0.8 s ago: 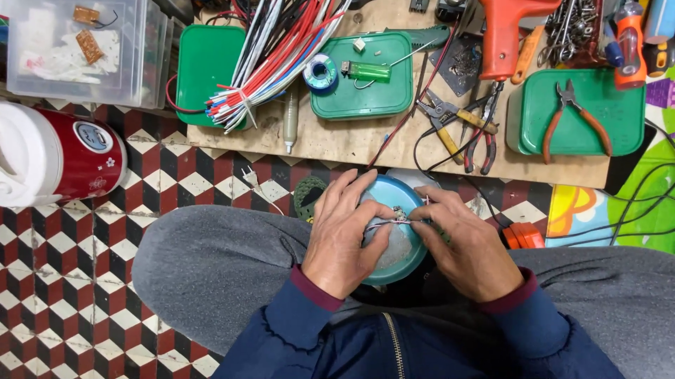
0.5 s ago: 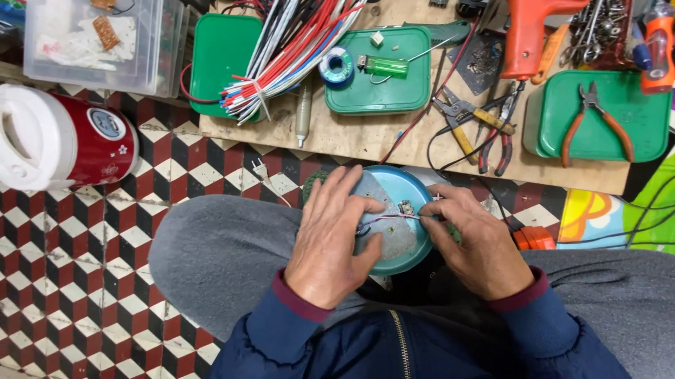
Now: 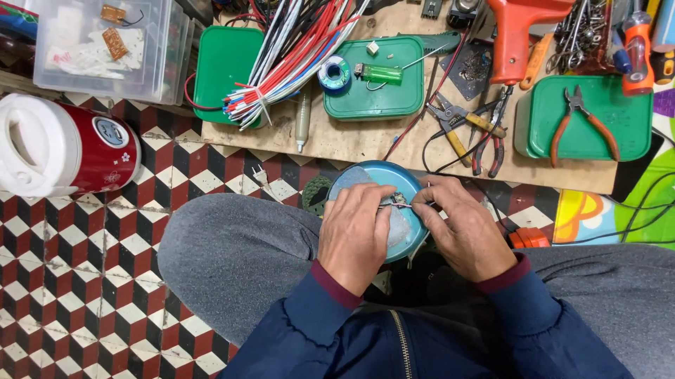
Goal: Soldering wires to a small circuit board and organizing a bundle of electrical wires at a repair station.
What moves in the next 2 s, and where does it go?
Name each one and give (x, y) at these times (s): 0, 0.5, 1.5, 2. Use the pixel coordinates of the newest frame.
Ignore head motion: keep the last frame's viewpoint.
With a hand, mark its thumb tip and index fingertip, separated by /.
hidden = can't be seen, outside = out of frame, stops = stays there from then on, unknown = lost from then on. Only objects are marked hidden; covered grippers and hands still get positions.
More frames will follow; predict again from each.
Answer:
thin twisted wires: (397, 205) (391, 209) (382, 209) (380, 208)
left hand: (387, 209)/(395, 188) (389, 218)/(386, 194) (367, 227)/(366, 183) (339, 210)/(337, 179)

